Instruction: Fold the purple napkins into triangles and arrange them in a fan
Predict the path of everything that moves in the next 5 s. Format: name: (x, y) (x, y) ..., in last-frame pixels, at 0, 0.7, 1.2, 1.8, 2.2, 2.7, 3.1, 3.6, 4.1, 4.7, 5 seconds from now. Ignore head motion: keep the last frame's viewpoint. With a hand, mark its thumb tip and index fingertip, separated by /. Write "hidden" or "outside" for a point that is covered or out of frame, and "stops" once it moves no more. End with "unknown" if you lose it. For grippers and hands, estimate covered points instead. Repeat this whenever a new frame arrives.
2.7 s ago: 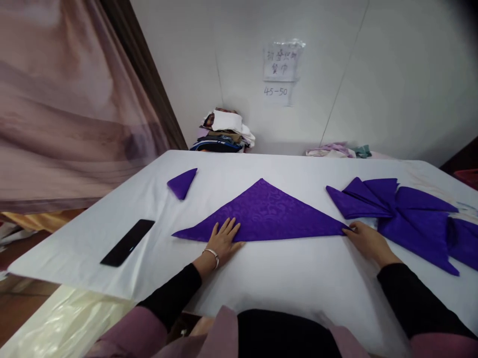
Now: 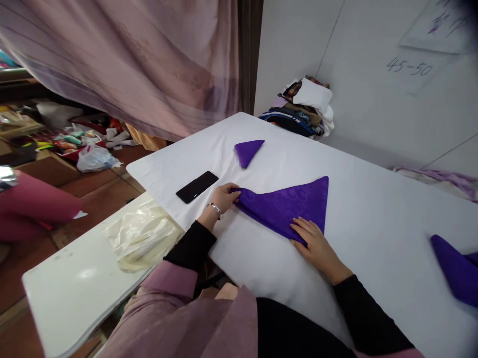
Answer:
purple cloth napkin: (291, 208) (292, 208) (293, 213) (314, 227) (304, 229) (306, 228) (319, 224) (327, 244) (334, 253) (328, 244) (330, 246)
left hand: (242, 193)/(241, 191) (234, 204)/(240, 203) (239, 212)/(248, 211) (262, 242)/(274, 245) (258, 242)/(266, 243) (259, 245)/(268, 243) (255, 239)/(268, 240) (290, 295)/(306, 297) (325, 252)/(321, 257) (325, 249)/(316, 250) (325, 254)/(320, 231)
right hand: (293, 240)/(288, 226) (306, 246)/(297, 234) (331, 250)/(313, 234) (355, 242)/(344, 227) (312, 203)/(315, 192) (317, 200)/(322, 191) (290, 273)/(287, 242) (309, 298)/(293, 274) (332, 301)/(333, 312) (332, 256)/(324, 252) (335, 255)/(327, 256)

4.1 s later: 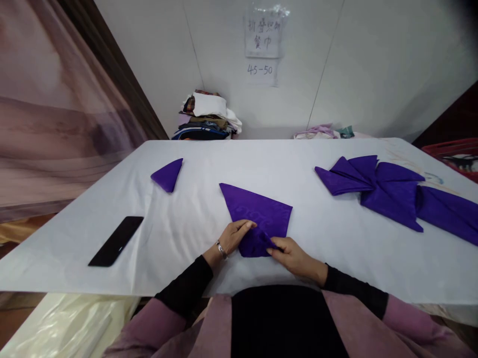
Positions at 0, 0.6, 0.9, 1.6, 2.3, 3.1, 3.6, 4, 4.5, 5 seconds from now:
purple cloth napkin: (259, 218) (254, 214) (256, 215) (261, 212) (267, 198) (262, 182) (259, 183) (261, 182) stops
left hand: (253, 221)/(257, 226) (252, 219)/(250, 224) (252, 222)/(247, 208) (258, 210)/(255, 210) (230, 184)/(228, 183) (222, 185)/(220, 179) (255, 182)/(250, 173) (255, 182)/(249, 173) (254, 181)/(248, 173) (229, 188)/(222, 181)
right hand: (268, 250)/(272, 257) (258, 220)/(256, 222) (261, 218)/(259, 223) (255, 235)/(256, 233) (290, 193)/(285, 197) (314, 192)/(301, 189) (254, 175)/(255, 165) (267, 174)/(271, 167) (294, 192)/(296, 182) (304, 192)/(301, 192)

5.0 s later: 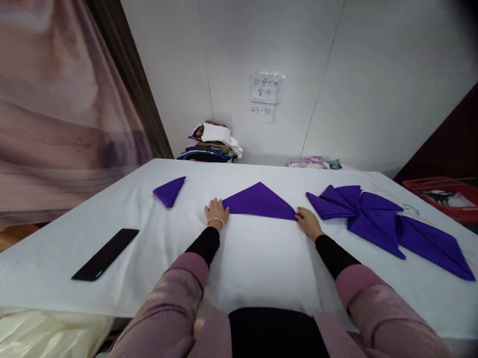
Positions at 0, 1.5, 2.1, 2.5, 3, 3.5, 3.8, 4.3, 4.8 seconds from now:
purple cloth napkin: (260, 203) (253, 219) (252, 214) stops
left hand: (227, 207)/(221, 200) (245, 236)/(246, 240) (240, 197)/(238, 200) (238, 197)/(237, 196) (236, 198)/(238, 192) (236, 199)/(238, 198) (235, 196)/(236, 197) (237, 194)/(238, 195) (238, 192)/(239, 192)
right hand: (297, 215)/(295, 215) (281, 236)/(276, 224) (282, 220)/(281, 212) stops

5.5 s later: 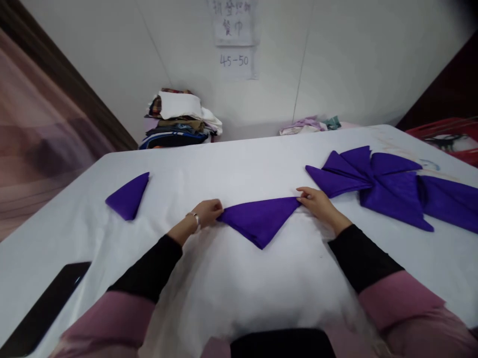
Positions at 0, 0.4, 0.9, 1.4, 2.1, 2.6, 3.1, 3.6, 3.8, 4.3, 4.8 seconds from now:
purple cloth napkin: (261, 219) (258, 226) (258, 222) (251, 223) (250, 222) (249, 219) (248, 219) (247, 219) (255, 215) (262, 215) (258, 216)
left hand: (222, 210)/(221, 213) (219, 223)/(221, 223) (216, 221)/(219, 219) (212, 216)/(214, 214) (214, 215)/(217, 213) (212, 213)/(216, 210) (214, 213)/(217, 207) (213, 216)/(217, 208) (212, 217)/(216, 210) (212, 218)/(216, 211) (216, 219)/(218, 217)
right hand: (298, 197)/(295, 191) (276, 212)/(270, 201) (298, 194)/(292, 187) (297, 195)/(291, 195) (262, 213)/(258, 198) (269, 206)/(271, 192) (253, 209)/(257, 190) (242, 224)/(247, 205) (234, 237)/(237, 214) (222, 243)/(225, 218) (228, 231)/(231, 211)

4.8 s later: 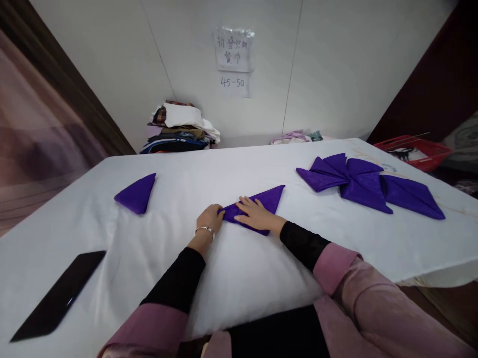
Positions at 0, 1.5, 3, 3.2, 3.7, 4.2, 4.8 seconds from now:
purple cloth napkin: (259, 207) (257, 210) (256, 215) (255, 215) stops
left hand: (222, 210)/(223, 210) (242, 221)/(243, 209) (242, 220)/(239, 206) (243, 222)/(239, 206) (242, 218)/(240, 207) (244, 217)/(240, 206) (243, 218)/(242, 214)
right hand: (235, 217)/(236, 203) (244, 231)/(241, 206) (248, 202)/(249, 203) (246, 200)/(247, 202) (239, 197)/(244, 199) (239, 195)/(241, 197) (239, 195)/(239, 197)

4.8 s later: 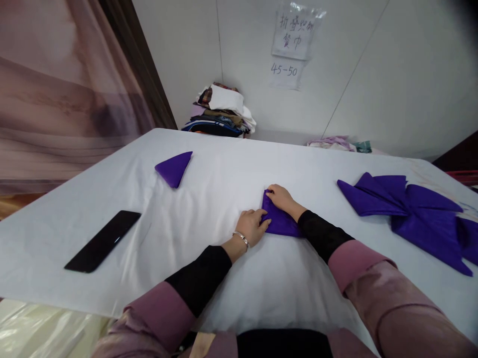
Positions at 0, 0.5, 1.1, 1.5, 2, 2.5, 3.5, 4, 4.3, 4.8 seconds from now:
purple cloth napkin: (277, 219) (277, 218) (280, 211) (266, 219) (268, 232) (269, 238) (268, 237) (272, 240) (264, 235) (265, 233)
left hand: (269, 220)/(268, 215) (267, 219)/(264, 210) (261, 215)/(261, 213) (245, 219)/(250, 220) (255, 232)/(261, 225) (270, 210)/(265, 206) (268, 202)/(267, 197) unknown
right hand: (267, 193)/(267, 195) (266, 193)/(264, 194) (276, 180)/(272, 176) (293, 246)/(280, 243) (289, 266)/(281, 264) (285, 268)/(280, 267) (282, 266)/(277, 269) stops

